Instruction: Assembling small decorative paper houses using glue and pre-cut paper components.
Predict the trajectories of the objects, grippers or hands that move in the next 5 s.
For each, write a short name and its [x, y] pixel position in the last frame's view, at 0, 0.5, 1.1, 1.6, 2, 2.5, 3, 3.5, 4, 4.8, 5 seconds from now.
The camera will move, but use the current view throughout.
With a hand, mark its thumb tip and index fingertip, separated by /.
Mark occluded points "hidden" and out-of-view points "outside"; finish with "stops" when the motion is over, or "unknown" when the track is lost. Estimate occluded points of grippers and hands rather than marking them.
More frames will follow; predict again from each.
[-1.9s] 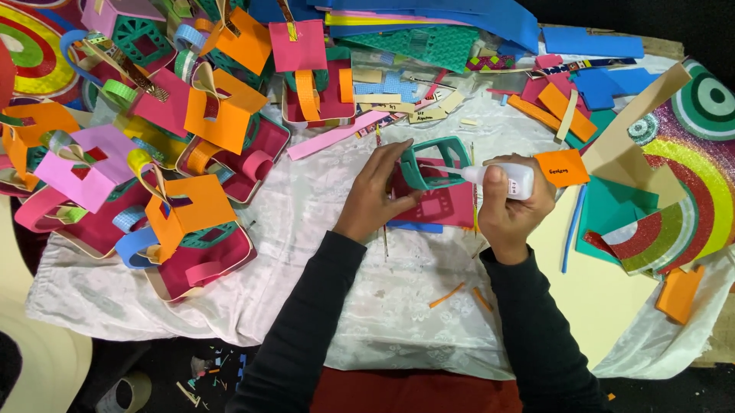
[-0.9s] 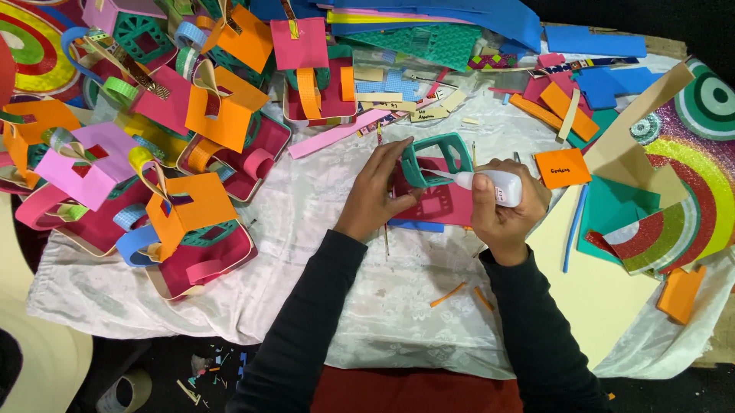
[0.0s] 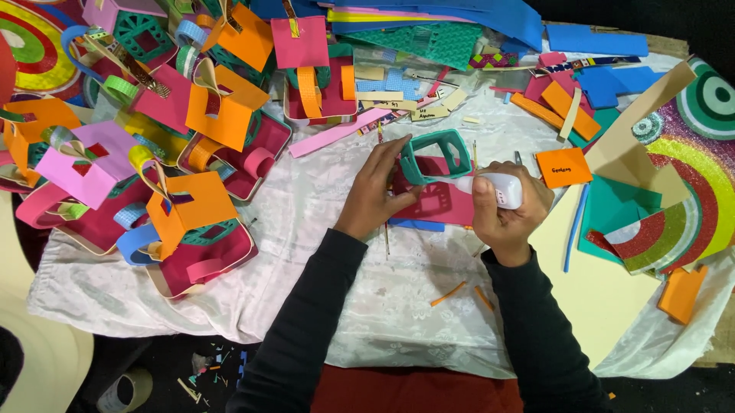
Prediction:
white glue bottle: [493, 188] [499, 188] [509, 185] [500, 181] [500, 183] [498, 185] [518, 178] [518, 179] [522, 174] [541, 167] [542, 168]
right hand: [482, 175]/[481, 179] [490, 171]/[486, 180] [502, 165]/[496, 177] [495, 169]/[488, 173] [494, 171]/[489, 171] [490, 171]/[486, 172] [513, 162]/[509, 166] [508, 163]/[507, 165] [519, 159]/[514, 163] [542, 148]/[529, 157] [543, 149]/[531, 158]

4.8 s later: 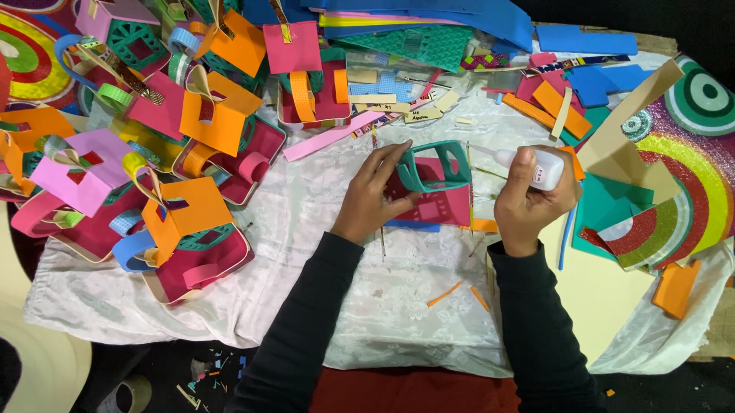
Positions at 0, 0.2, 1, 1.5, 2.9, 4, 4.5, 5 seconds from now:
teal foam house body: [434, 166] [433, 165] [425, 157] [405, 137] [424, 163] [507, 144] [493, 137] [481, 146]
white glue bottle: [533, 166] [534, 167] [531, 172] [538, 128] [505, 152] hidden hidden hidden
crimson foam square base: [433, 203] [433, 203] [433, 203] [433, 203] [433, 203] [419, 175] [421, 161] [411, 142]
left hand: [417, 193]/[410, 144] [416, 193]/[409, 143] [415, 186]/[399, 136] [400, 170]/[371, 120] [440, 204]/[408, 163] [417, 185]/[389, 145] [416, 179]/[415, 160] [398, 164]/[404, 140]
right hand: [533, 147]/[521, 156] [534, 148]/[523, 157] [529, 150]/[521, 162] [541, 119]/[546, 128] [441, 184]/[435, 133] [503, 168]/[538, 111] [535, 158]/[515, 140] [461, 179]/[523, 126]

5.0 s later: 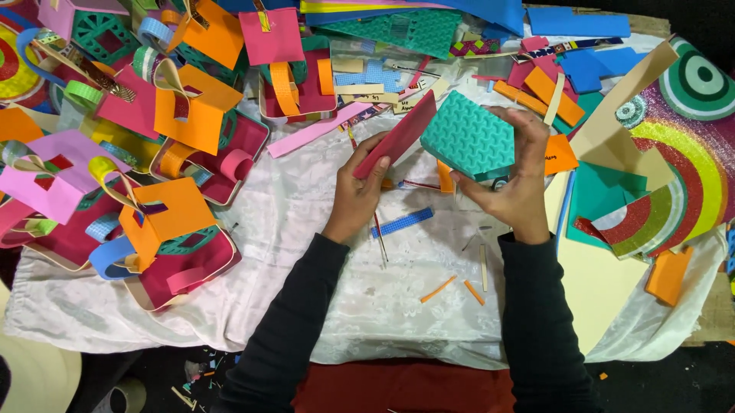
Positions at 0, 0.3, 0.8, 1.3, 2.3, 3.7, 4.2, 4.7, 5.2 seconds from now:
teal foam house body: [471, 138] [469, 142] [456, 152] [453, 152] [453, 151] [453, 153] [443, 166] [433, 172] [428, 179]
crimson foam square base: [396, 137] [399, 137] [399, 145] [397, 148] [396, 150] [399, 162] [401, 172] [404, 146] [407, 144]
left hand: [386, 158]/[392, 132] [385, 160]/[393, 131] [386, 163]/[398, 136] [387, 164]/[398, 137] [388, 165]/[402, 139] [399, 192]/[407, 146] [406, 207]/[403, 162] [392, 181]/[391, 162] [385, 179]/[381, 164]
right hand: [452, 172]/[514, 115] [448, 181]/[503, 126] [436, 181]/[481, 145] [435, 178]/[475, 146] [434, 179]/[475, 146] [434, 180]/[473, 144] [427, 193]/[459, 153] [422, 193]/[458, 174] [432, 192]/[428, 179]

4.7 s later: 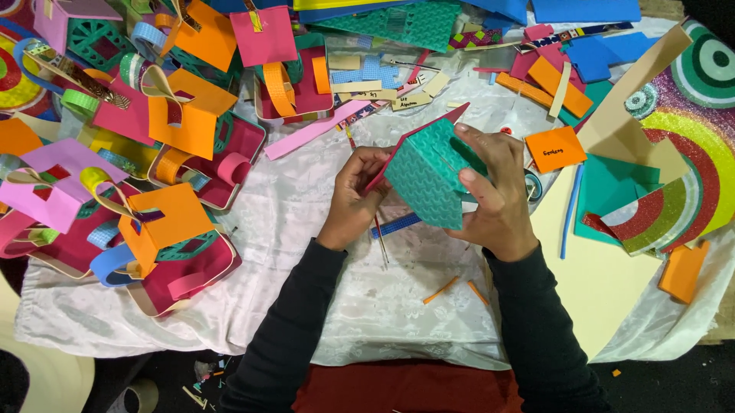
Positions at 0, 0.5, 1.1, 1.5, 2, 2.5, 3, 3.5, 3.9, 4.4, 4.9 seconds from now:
teal foam house body: [431, 172] [426, 180] [426, 158] [464, 162] [427, 187] [440, 156] [454, 156] [448, 158] [455, 154] [450, 157] [449, 159]
crimson foam square base: [402, 146] [406, 143] [396, 129] [418, 140] [386, 169] [387, 156] [402, 152] stops
left hand: [392, 181]/[390, 162] [385, 179]/[380, 164] [371, 167]/[375, 167] [397, 205]/[404, 176] [381, 168]/[382, 111] [377, 172]/[378, 162] [409, 183]/[415, 182] [417, 185]/[415, 192] [414, 185]/[417, 193] [421, 191]/[416, 189] [423, 194]/[416, 189]
right hand: [421, 194]/[455, 175] [430, 193]/[426, 180] [419, 174]/[471, 137] [430, 203]/[468, 114] [451, 191]/[403, 168] [432, 180]/[470, 151] [433, 179]/[472, 164] [432, 176]/[473, 170] [443, 169]/[484, 166] [432, 174]/[474, 167] [431, 177]/[472, 168]

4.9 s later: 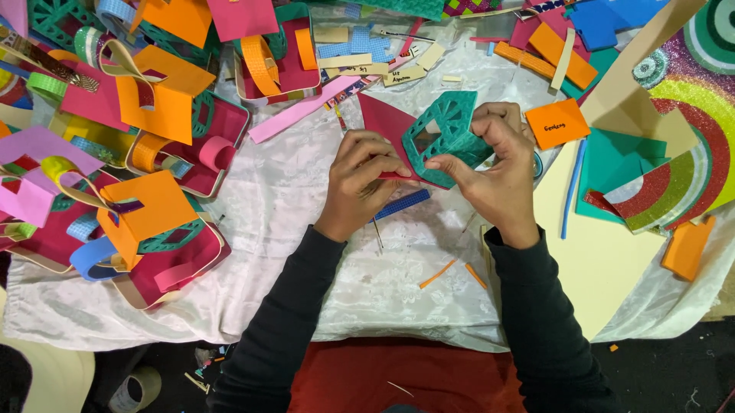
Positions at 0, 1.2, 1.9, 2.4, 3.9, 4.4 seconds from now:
crimson foam square base: [390, 132] [380, 130] [389, 120] [390, 126] [399, 154] [401, 156]
left hand: [416, 176]/[409, 171] [409, 172]/[396, 165] [420, 166]/[391, 139] [415, 174]/[385, 138] [389, 171]/[393, 109] [383, 173]/[397, 105]
right hand: [425, 157]/[469, 146] [424, 157]/[456, 148] [435, 154]/[472, 100] [428, 165]/[463, 106] [422, 170]/[452, 125] [415, 172]/[446, 130]

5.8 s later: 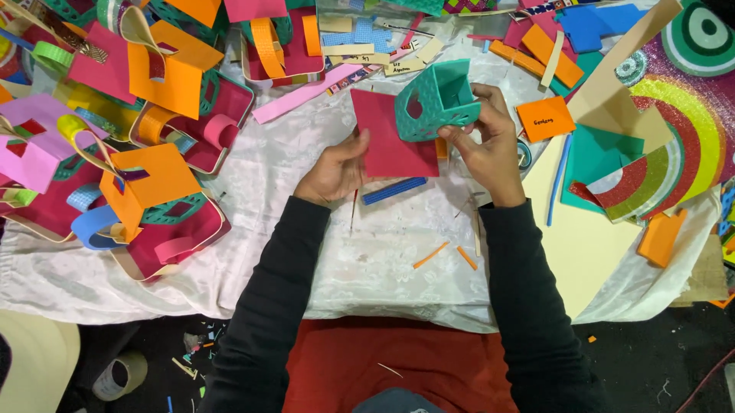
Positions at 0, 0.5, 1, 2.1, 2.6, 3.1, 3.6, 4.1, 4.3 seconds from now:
teal foam house body: [436, 101] [434, 105] [432, 99] [359, 84] [355, 87] [347, 86] stops
white glue bottle: hidden hidden hidden [501, 102] [525, 81] [443, 119] [466, 117] [465, 128] [463, 129]
crimson foam square base: [393, 138] [394, 142] [412, 151] [403, 114] [409, 98] [405, 89] stops
left hand: [363, 125]/[391, 119] [368, 135]/[384, 136] [411, 166]/[395, 117] [388, 116]/[355, 114] [385, 113]/[356, 99] [362, 106]/[348, 92] [345, 97]/[351, 90] [349, 105]/[358, 94] [349, 104]/[358, 95]
right hand: [434, 127]/[449, 121] [429, 136]/[438, 120] [446, 124]/[469, 74] [484, 98]/[519, 98] [527, 89]/[526, 81] [441, 127]/[456, 113] [464, 119]/[485, 99] [456, 130]/[476, 113] [452, 133]/[471, 116]

